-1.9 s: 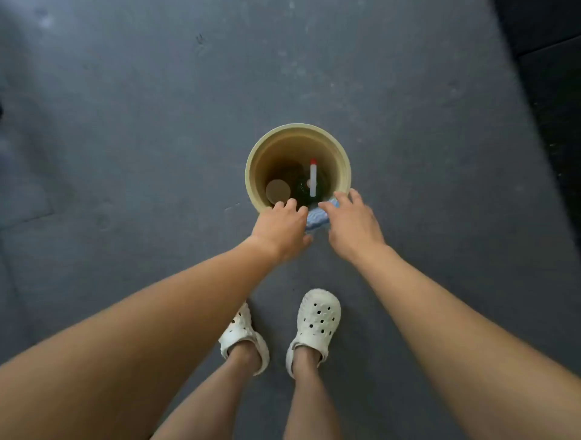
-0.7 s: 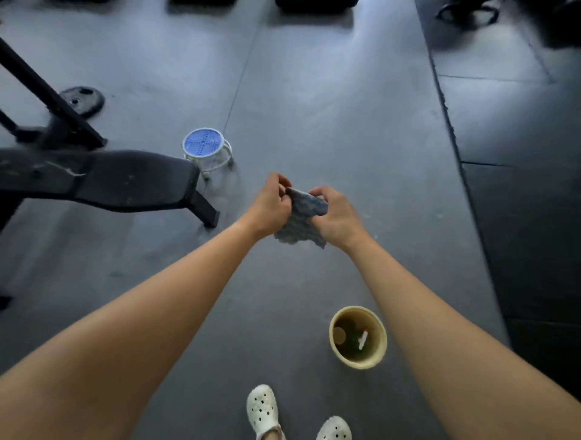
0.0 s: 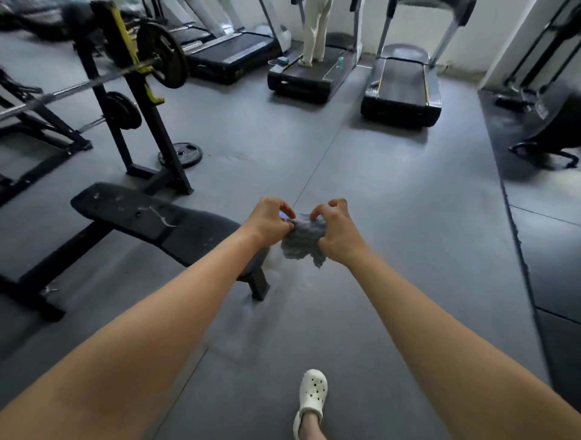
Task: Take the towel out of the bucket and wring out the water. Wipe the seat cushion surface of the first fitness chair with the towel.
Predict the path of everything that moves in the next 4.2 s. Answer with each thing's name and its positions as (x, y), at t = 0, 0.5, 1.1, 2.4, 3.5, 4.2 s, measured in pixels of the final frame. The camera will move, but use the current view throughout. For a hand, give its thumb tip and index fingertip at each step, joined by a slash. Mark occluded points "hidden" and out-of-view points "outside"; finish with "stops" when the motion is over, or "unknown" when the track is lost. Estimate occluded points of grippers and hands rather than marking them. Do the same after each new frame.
small light blue towel: (303, 239) (274, 157) (237, 112) (161, 148) (136, 191) (135, 195)
left hand: (290, 226)/(293, 219) (260, 155)/(263, 155) (227, 107)/(225, 107) (151, 157)/(150, 161) (150, 194)/(144, 202) (153, 194)/(149, 200)
right hand: (322, 242)/(313, 221) (287, 152)/(278, 149) (245, 108)/(242, 110) (160, 145)/(160, 144) (144, 188)/(134, 189) (144, 193)/(134, 196)

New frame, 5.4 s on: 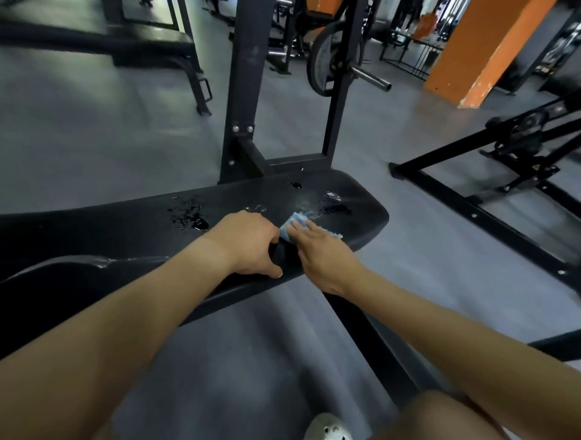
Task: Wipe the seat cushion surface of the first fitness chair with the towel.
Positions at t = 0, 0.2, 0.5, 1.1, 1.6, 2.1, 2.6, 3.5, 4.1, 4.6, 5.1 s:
small light blue towel: (296, 226) (317, 209) (294, 225) (311, 218) (352, 205) (357, 200) (325, 201) (336, 194) (334, 186) (345, 195) (323, 219)
left hand: (284, 273)/(270, 247) (285, 276)/(272, 248) (287, 277)/(274, 246) (319, 250)/(293, 228) (323, 253)/(306, 223) (321, 251)/(305, 225) (314, 239)/(308, 221) (307, 230)/(306, 224) (309, 233)/(307, 223) (319, 229)/(306, 222) (315, 232)/(304, 224)
right hand: (304, 249)/(290, 233) (329, 224)/(317, 215) (303, 242)/(290, 232) (314, 234)/(308, 233) (358, 215)/(347, 214) (363, 210)/(357, 206) (331, 214)/(326, 203) (336, 203)/(334, 198) (336, 196)/(332, 188) (355, 206)/(346, 196) (335, 230)/(322, 213)

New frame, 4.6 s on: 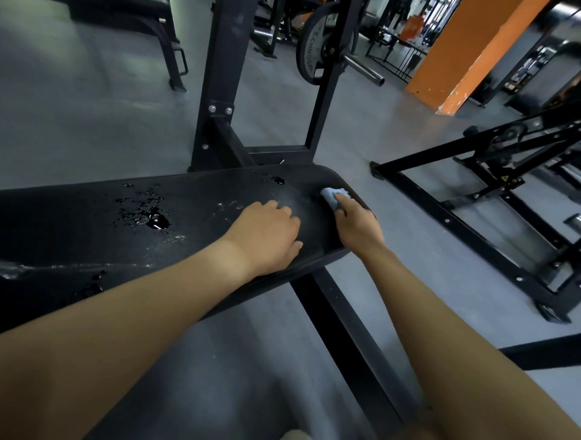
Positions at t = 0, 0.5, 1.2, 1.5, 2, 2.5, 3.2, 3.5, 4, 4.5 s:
small light blue towel: (334, 197) (309, 223) (296, 237) (324, 221) (336, 222) (295, 235) (303, 223) (346, 201) (313, 191) (291, 187)
left hand: (305, 236)/(289, 225) (300, 239)/(286, 227) (284, 261)/(273, 241) (266, 286)/(273, 246) (270, 283)/(274, 245) (283, 276)/(274, 250) (292, 244)/(285, 223) (288, 234)/(283, 214) (283, 227)/(282, 213) (277, 226)/(280, 214)
right hand: (344, 210)/(334, 198) (322, 237)/(308, 216) (311, 261)/(298, 236) (330, 239)/(324, 226) (345, 243)/(337, 221) (312, 258)/(299, 231) (320, 241)/(306, 216) (358, 212)/(346, 207) (325, 200)/(315, 185) (301, 194)/(291, 181)

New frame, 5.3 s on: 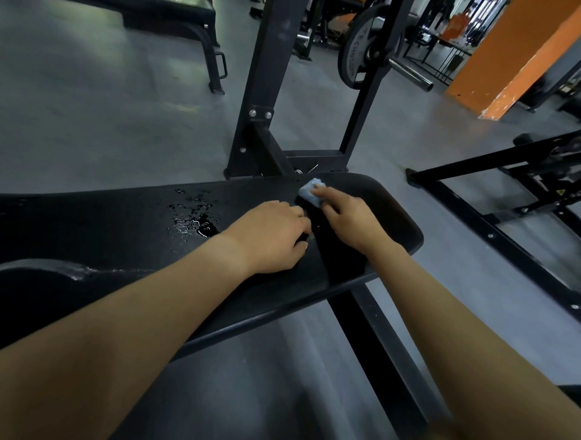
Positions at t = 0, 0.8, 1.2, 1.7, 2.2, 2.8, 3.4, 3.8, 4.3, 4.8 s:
small light blue towel: (312, 191) (359, 205) (379, 215) (386, 204) (352, 181) (299, 182) (279, 193) (326, 194) (318, 209) (293, 224)
left hand: (310, 237)/(310, 227) (336, 238)/(329, 224) (338, 243)/(335, 230) (332, 245)/(334, 232) (300, 231)/(300, 218) (301, 227)/(299, 217) (281, 229)/(282, 217) (278, 237)/(279, 225) (273, 244)/(276, 227) (278, 245)/(276, 226)
right hand: (326, 203)/(315, 187) (372, 217)/(361, 199) (390, 232)/(372, 216) (390, 216)/(379, 206) (357, 191)/(353, 179) (310, 191)/(298, 177) (294, 209)/(275, 188) (333, 207)/(325, 192) (332, 221)/(324, 207) (305, 243)/(293, 216)

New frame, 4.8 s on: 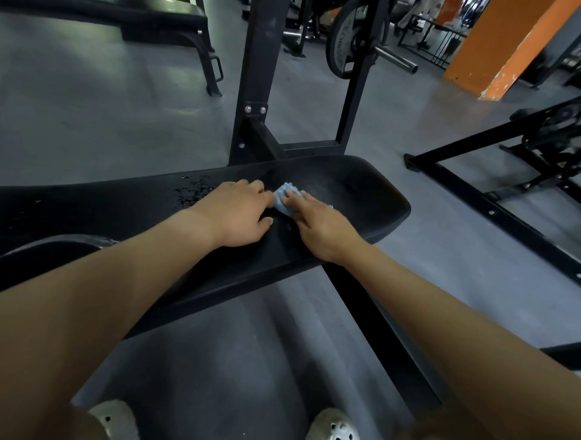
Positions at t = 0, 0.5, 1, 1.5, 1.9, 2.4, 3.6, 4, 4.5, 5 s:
small light blue towel: (286, 199) (314, 192) (303, 187) (268, 184) (234, 181) (232, 172) (243, 170) (286, 178) (279, 191) (326, 191)
left hand: (273, 216)/(271, 202) (278, 222)/(275, 201) (235, 235)/(230, 210) (226, 235)/(218, 210) (193, 204)/(198, 192) (178, 193)/(186, 182) (189, 196)/(195, 185) (243, 196)/(251, 190) (261, 204)/(256, 199) (271, 209)/(259, 198)
right hand: (297, 215)/(286, 192) (316, 210)/(312, 194) (311, 205)/(305, 191) (280, 196)/(273, 183) (245, 193)/(230, 177) (242, 185)/(229, 169) (252, 184)/(240, 167) (295, 188)/(286, 170) (286, 203)/(275, 184) (330, 202)/(324, 192)

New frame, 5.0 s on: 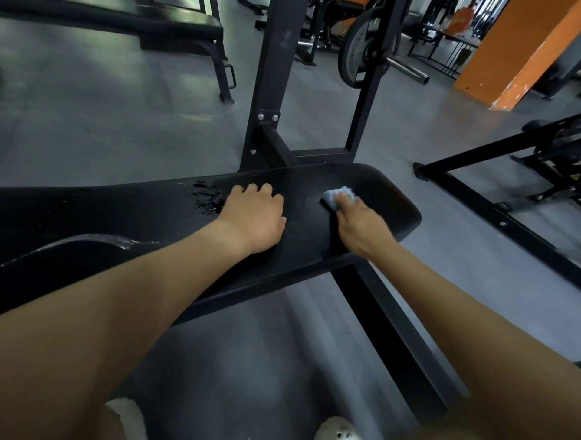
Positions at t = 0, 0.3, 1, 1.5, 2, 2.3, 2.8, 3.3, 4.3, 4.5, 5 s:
small light blue towel: (338, 198) (290, 211) (268, 214) (310, 198) (280, 216) (320, 211) (311, 226) (278, 241) (286, 203) (273, 205) (254, 202)
left hand: (284, 214)/(272, 204) (281, 218)/(270, 208) (229, 214)/(221, 204) (214, 217)/(216, 208) (256, 235)/(243, 210) (266, 247)/(254, 217) (265, 247)/(267, 228) (264, 247)/(267, 225) (188, 223)/(204, 208) (186, 221)/(203, 209) (187, 216)/(203, 209)
right hand: (342, 209)/(336, 199) (305, 220)/(288, 200) (281, 230)/(268, 216) (316, 211)/(308, 200) (299, 232)/(281, 207) (327, 227)/(318, 210) (328, 245)/(313, 217) (292, 266)/(277, 236) (298, 221)/(288, 199) (281, 227)/(274, 208) (266, 213)/(255, 200)

